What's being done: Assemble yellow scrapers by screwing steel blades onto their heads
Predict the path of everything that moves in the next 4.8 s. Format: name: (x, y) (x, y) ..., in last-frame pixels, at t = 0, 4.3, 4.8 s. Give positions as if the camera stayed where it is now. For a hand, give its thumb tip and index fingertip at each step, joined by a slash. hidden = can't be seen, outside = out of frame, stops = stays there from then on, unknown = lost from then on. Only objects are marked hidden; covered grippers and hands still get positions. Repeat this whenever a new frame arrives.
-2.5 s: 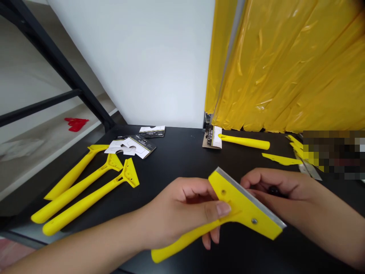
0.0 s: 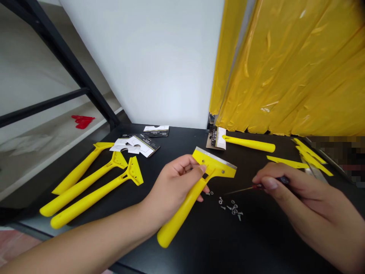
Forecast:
yellow scraper with steel blade: (197, 190) (205, 222) (196, 213)
left hand: (212, 165)/(203, 174) (229, 198)/(222, 200) (223, 183)/(210, 187)

